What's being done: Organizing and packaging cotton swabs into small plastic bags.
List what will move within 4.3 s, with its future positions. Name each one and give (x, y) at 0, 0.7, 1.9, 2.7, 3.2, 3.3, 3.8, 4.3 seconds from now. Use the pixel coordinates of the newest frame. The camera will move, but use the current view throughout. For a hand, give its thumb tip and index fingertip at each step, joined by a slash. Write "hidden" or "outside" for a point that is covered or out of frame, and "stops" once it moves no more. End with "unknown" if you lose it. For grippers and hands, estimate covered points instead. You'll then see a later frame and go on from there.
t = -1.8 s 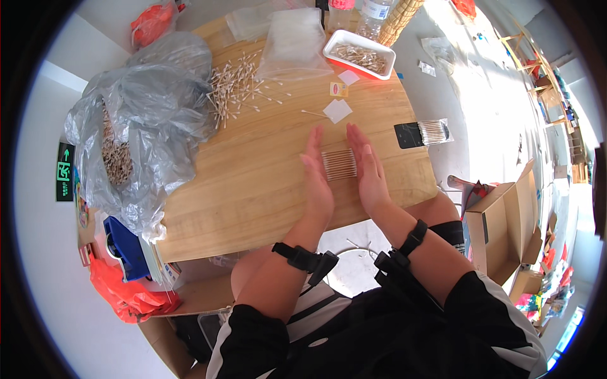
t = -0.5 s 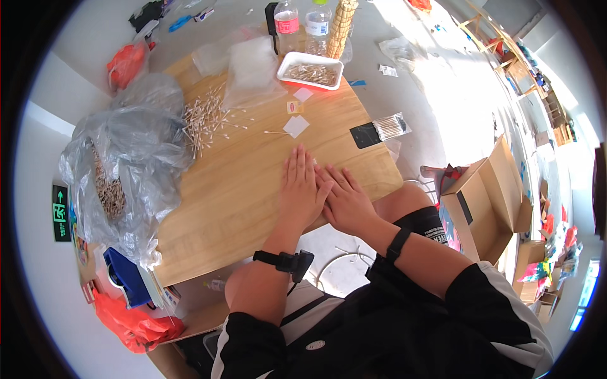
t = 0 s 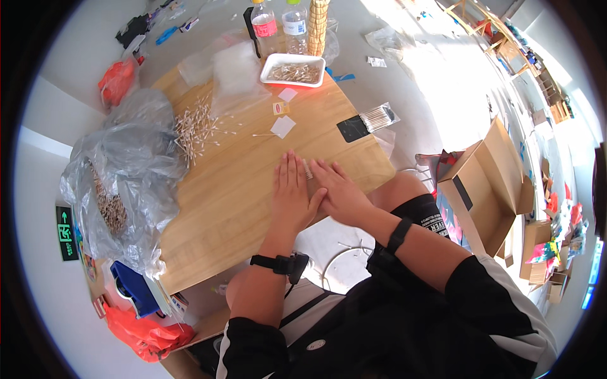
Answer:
first bunch of cotton swabs: (303, 171) (335, 154) (360, 127) (369, 124) (369, 124) (369, 124) (366, 125) (363, 125)
left hand: (322, 187)/(298, 158) (364, 171)/(334, 137) (359, 125)/(339, 107) (344, 115)/(349, 99) (345, 133)/(346, 114) (347, 132)/(348, 113) (336, 119)/(339, 104) (344, 133)/(342, 113)
right hand: (320, 194)/(312, 166) (387, 121)/(379, 126) (378, 111)/(371, 108) (376, 114)/(373, 112) (379, 120)/(370, 110) (379, 121)/(371, 111) (375, 111)/(362, 107) (376, 120)/(369, 108)

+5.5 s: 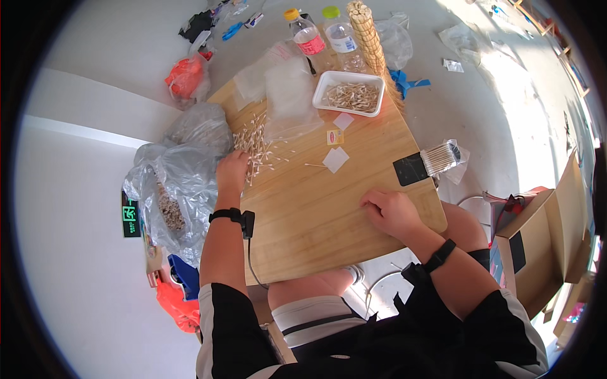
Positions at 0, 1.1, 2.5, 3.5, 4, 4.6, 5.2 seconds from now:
second bunch of cotton swabs: hidden (298, 208) (315, 193) (335, 204) (328, 203) (340, 205) (345, 202)
left hand: (244, 164)/(247, 156) (296, 211)/(295, 204) (303, 219)/(289, 212) (328, 224)/(318, 200) (319, 218)/(309, 200) (329, 215)/(324, 200) (329, 211)/(329, 201)

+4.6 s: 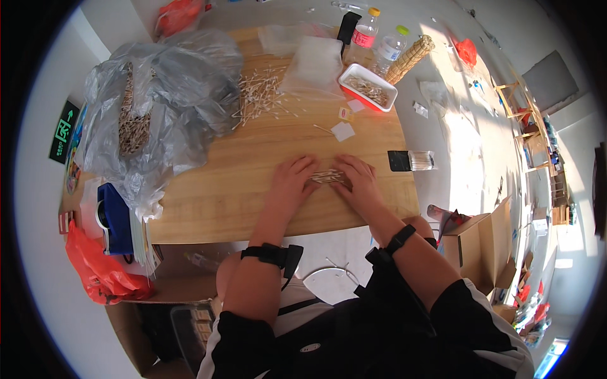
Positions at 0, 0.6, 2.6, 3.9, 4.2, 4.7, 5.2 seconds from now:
second bunch of cotton swabs: (326, 176) (329, 176) (306, 165) stops
left hand: (315, 181)/(318, 165) (313, 179)/(316, 169) (321, 185)/(309, 154) (301, 166)/(301, 159) stops
right hand: (335, 184)/(337, 167) (344, 181)/(348, 176) (364, 179)/(362, 166) stops

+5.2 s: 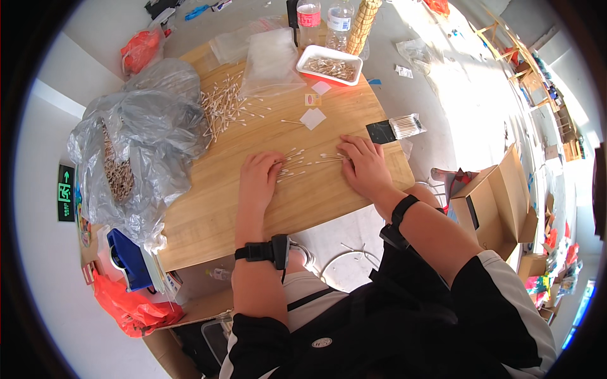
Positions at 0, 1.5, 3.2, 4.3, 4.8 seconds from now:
left hand: (278, 165)/(280, 157) (279, 174)/(280, 166) (278, 176)/(275, 168) (308, 166)/(306, 163) (274, 187)/(270, 178)

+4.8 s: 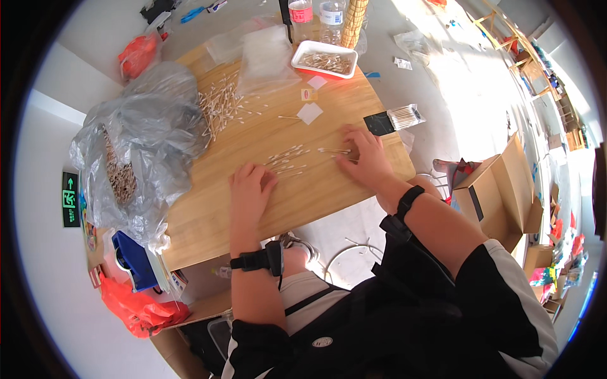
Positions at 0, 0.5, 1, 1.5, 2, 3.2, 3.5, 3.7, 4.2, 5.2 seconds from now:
second bunch of cotton swabs: (284, 161) (289, 164) (296, 167) (303, 168) (306, 171) (303, 173) (302, 173) (304, 173) (304, 172) (309, 170)
few spare cotton swabs: (335, 152) (335, 155) (333, 152) (311, 143) (248, 135) stops
left hand: (273, 184)/(268, 175) (291, 174)/(283, 147) (295, 175)/(288, 151) (313, 180)/(291, 152) (319, 176)/(293, 152) (264, 166)/(283, 142) (265, 166)/(284, 142) (306, 173)/(293, 144) (310, 184)/(299, 156) (326, 181)/(300, 155)
right hand: (344, 155)/(347, 144) (345, 171)/(349, 167) (339, 158)/(341, 149) (325, 142)/(328, 139) (273, 128)/(272, 123) (331, 150)/(317, 138) (331, 151)/(315, 138) (332, 150)/(315, 138) (356, 139)/(338, 130) (343, 144)/(325, 134)

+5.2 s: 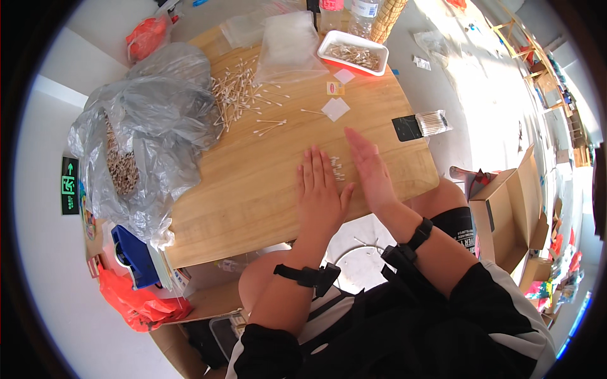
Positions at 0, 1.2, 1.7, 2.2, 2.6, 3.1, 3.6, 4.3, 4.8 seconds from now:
second bunch of cotton swabs: (331, 169) (329, 169) (320, 172) (316, 173) (318, 173) (319, 173) (326, 169) stops
left hand: (348, 182)/(323, 153) (350, 184)/(327, 151) (263, 177)/(281, 143) (253, 173)/(285, 142) (256, 171)/(290, 141) (270, 173)/(298, 140) (331, 174)/(312, 142) (347, 185)/(324, 153) (343, 190)/(322, 156)
right hand: (372, 145)/(351, 132) (364, 175)/(357, 146) (360, 155)/(348, 135) (320, 205)/(316, 168) (327, 193)/(326, 154) (348, 150)/(332, 133) (354, 168)/(357, 137) (339, 209)/(336, 172) (338, 203)/(333, 170)

